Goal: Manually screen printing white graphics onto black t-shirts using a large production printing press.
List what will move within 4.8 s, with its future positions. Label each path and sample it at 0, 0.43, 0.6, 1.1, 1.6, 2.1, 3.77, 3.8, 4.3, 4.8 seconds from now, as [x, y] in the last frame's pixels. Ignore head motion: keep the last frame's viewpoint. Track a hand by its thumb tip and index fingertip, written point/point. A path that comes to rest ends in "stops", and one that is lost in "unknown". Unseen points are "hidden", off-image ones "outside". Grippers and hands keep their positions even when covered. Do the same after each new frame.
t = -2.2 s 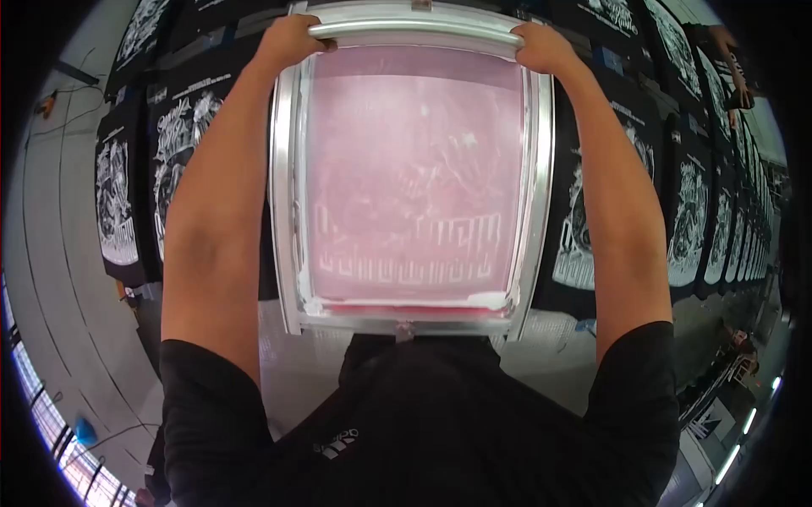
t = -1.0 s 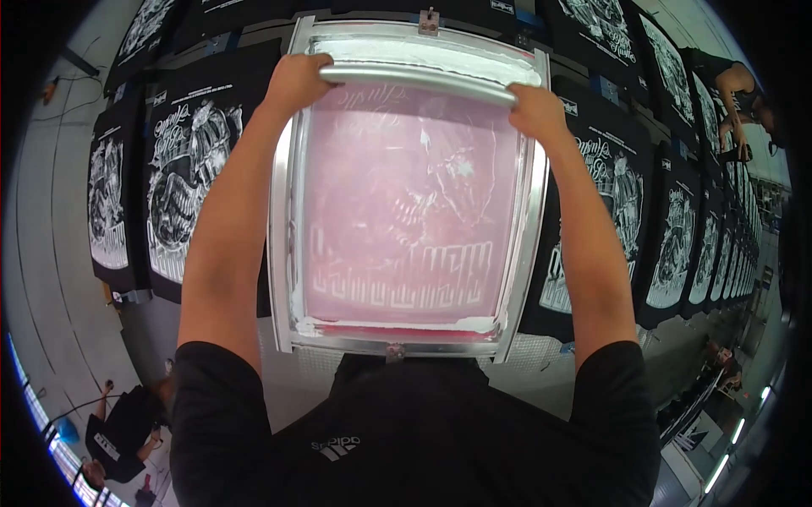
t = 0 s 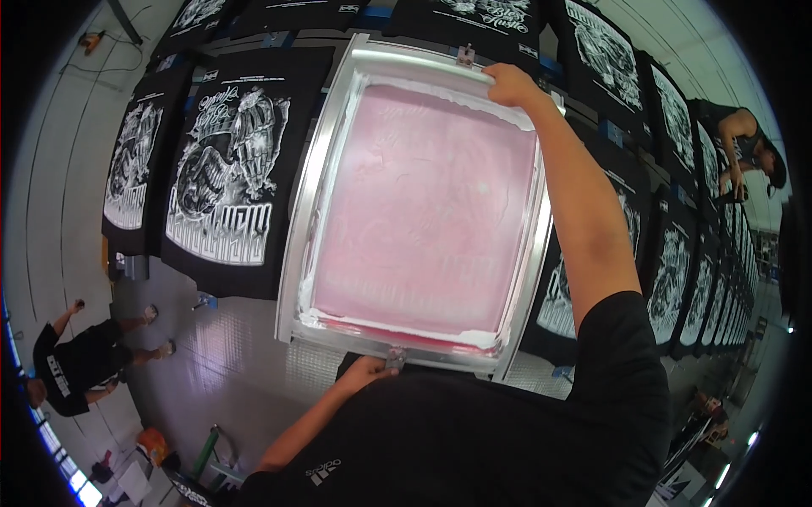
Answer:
aluminum screen printing frame: [421, 209] [432, 198] [432, 203] [429, 206] [470, 218] [589, 256] [583, 252] stops
metal-handled squeegee: [454, 68] [411, 305] [401, 346] [407, 319] [450, 317] [578, 327] [594, 343] [599, 337] [614, 183] [595, 340]
left hand: [396, 372]/[383, 382] [404, 359]/[393, 364] [402, 361]/[394, 357] [303, 331]/[304, 332] [298, 293]/[307, 299] [489, 315]/[478, 310] [552, 338]/[556, 327] [562, 329]/[567, 319] [567, 161]/[575, 145] [539, 344]/[549, 330]
right hand: [496, 91]/[482, 75] [457, 319]/[447, 304] [440, 363]/[433, 357] [493, 343]/[501, 326] [536, 339]/[539, 322] [628, 347]/[631, 334] [626, 353]/[624, 343] [628, 350]/[626, 340] [648, 205]/[648, 199] [633, 349]/[634, 339]

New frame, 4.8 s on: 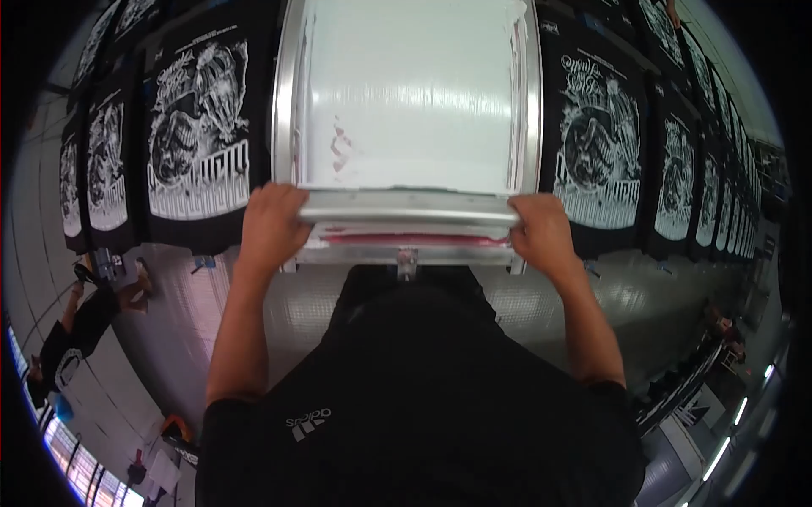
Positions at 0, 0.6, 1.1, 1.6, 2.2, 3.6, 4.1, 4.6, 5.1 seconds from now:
metal-handled squeegee: [409, 208] [408, 232] [410, 7] [413, 225] [410, 146] [409, 154] outside outside [413, 91]
left hand: [303, 222]/[303, 201] [317, 248]/[322, 230] [335, 12]/outside [316, 238]/[317, 219] [310, 165]/[317, 145] [310, 173]/[316, 154] outside [405, 289]/[400, 296] [418, 277]/[408, 290]
right hand: [523, 226]/[517, 207] [502, 252]/[493, 230] [505, 28]/[497, 18] [524, 235]/[510, 212] [513, 171]/[503, 149] [509, 179]/[502, 160] [514, 0]/outside outside [474, 98]/[456, 85]

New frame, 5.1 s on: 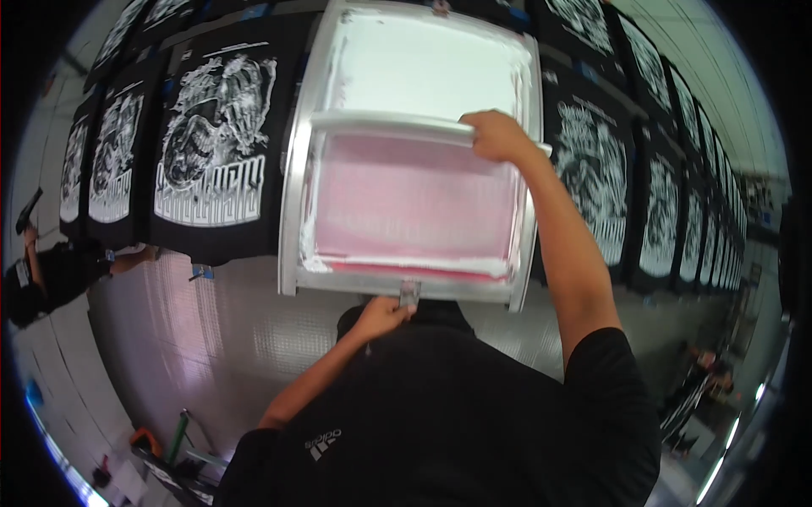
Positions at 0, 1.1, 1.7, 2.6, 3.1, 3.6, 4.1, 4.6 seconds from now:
aluminum screen printing frame: [421, 150] [414, 146] [562, 178] [572, 183] stops
metal-handled squeegee: [425, 129] [418, 222] [563, 263] [575, 247] [593, 283] [609, 141] [601, 208] [585, 288]
left hand: [415, 307]/[404, 320] [276, 210]/[274, 208] [474, 244]/[459, 233] [507, 234]/[489, 225] [554, 276]/[556, 263] [563, 118]/[564, 105] [551, 205]/[558, 187] [537, 302]/[544, 287]
right hand: [480, 140]/[464, 127] [509, 253]/[513, 238] [620, 287]/[622, 276] [626, 268]/[627, 257] [629, 288]/[628, 279] [645, 159]/[644, 152] [635, 224]/[635, 212] [622, 298]/[618, 286]

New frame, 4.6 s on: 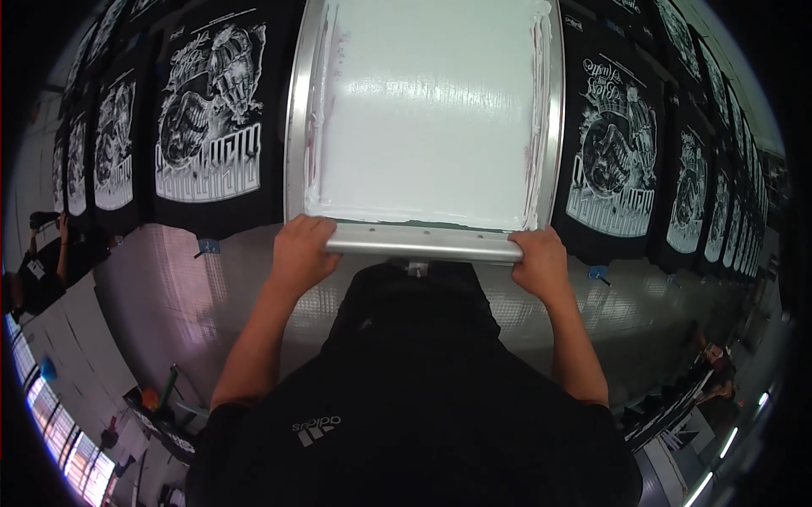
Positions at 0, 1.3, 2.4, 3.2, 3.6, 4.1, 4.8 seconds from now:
metal-handled squeegee: [424, 242] [425, 239] [432, 132] [436, 73] outside outside [428, 208]
left hand: [331, 256]/[332, 237] [329, 251]/[331, 232] [326, 134]/[320, 110] [337, 80]/[342, 58] outside [414, 282]/[405, 290] [426, 269]/[415, 276]
right hand: [522, 264]/[513, 243] [522, 255]/[513, 233] [549, 161]/[536, 142] [538, 111]/[527, 87] [539, 1]/outside outside [482, 221]/[464, 201]

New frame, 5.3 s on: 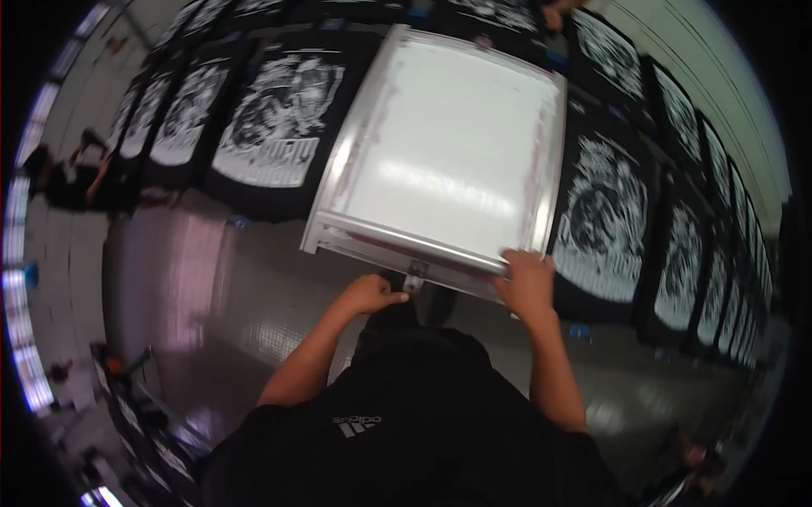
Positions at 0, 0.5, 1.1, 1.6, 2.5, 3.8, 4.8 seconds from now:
aluminum screen printing frame: [452, 155] [454, 158] [584, 215] [582, 214] [583, 222] stops
metal-handled squeegee: [421, 246] [441, 224] [587, 292] [587, 276] [613, 284] [593, 323] [618, 211]
left hand: [402, 295]/[383, 297] [315, 194]/[318, 192] [497, 253]/[486, 249] [503, 240]/[490, 239] [572, 266]/[571, 254] [538, 319]/[551, 305] [575, 191]/[567, 175]
right hand: [501, 278]/[504, 257] [520, 253]/[523, 243] [640, 319]/[643, 309] [640, 302]/[640, 292] [649, 312]/[645, 302] [631, 342]/[629, 328] [659, 243]/[654, 230]

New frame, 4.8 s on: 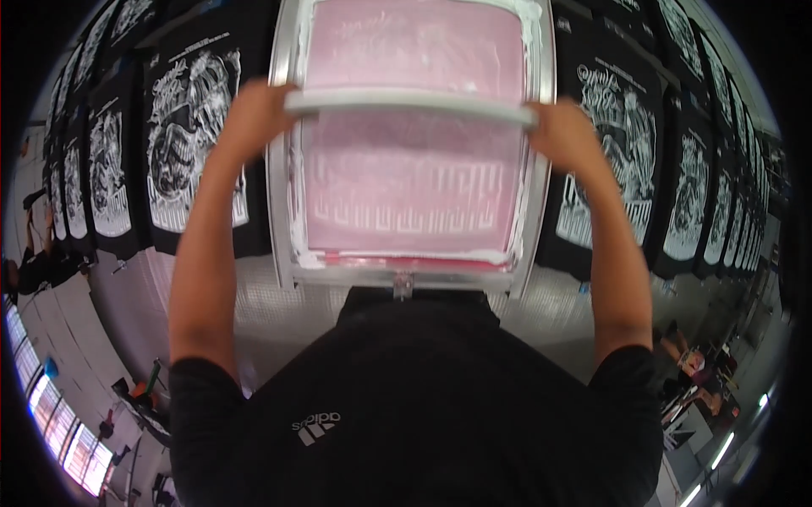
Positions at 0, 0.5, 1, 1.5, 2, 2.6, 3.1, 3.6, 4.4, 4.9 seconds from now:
aluminum screen printing frame: [414, 133] [414, 133] [414, 133] [414, 133] [414, 133] [414, 133] [414, 133] [417, 122] [410, 114] [416, 110]
metal-handled squeegee: [411, 104] [408, 281] [417, 33] [409, 206] [409, 278] outside outside [410, 47] [404, 253] [419, 214]
left hand: [309, 114]/[298, 97] [321, 292]/[326, 278] [325, 44]/[321, 23] [302, 215]/[303, 190] [321, 285]/[327, 271] outside [395, 305]/[386, 310] [416, 296]/[408, 309] [395, 299]/[378, 301] [269, 217]/[270, 210]
right hand: [535, 131]/[523, 111] [504, 295]/[494, 272] [518, 59]/[511, 44] [530, 225]/[517, 202] [499, 286]/[492, 264] [525, 15]/[512, 2] outside [481, 61]/[459, 40] [506, 272]/[509, 252] [526, 239]/[527, 223]

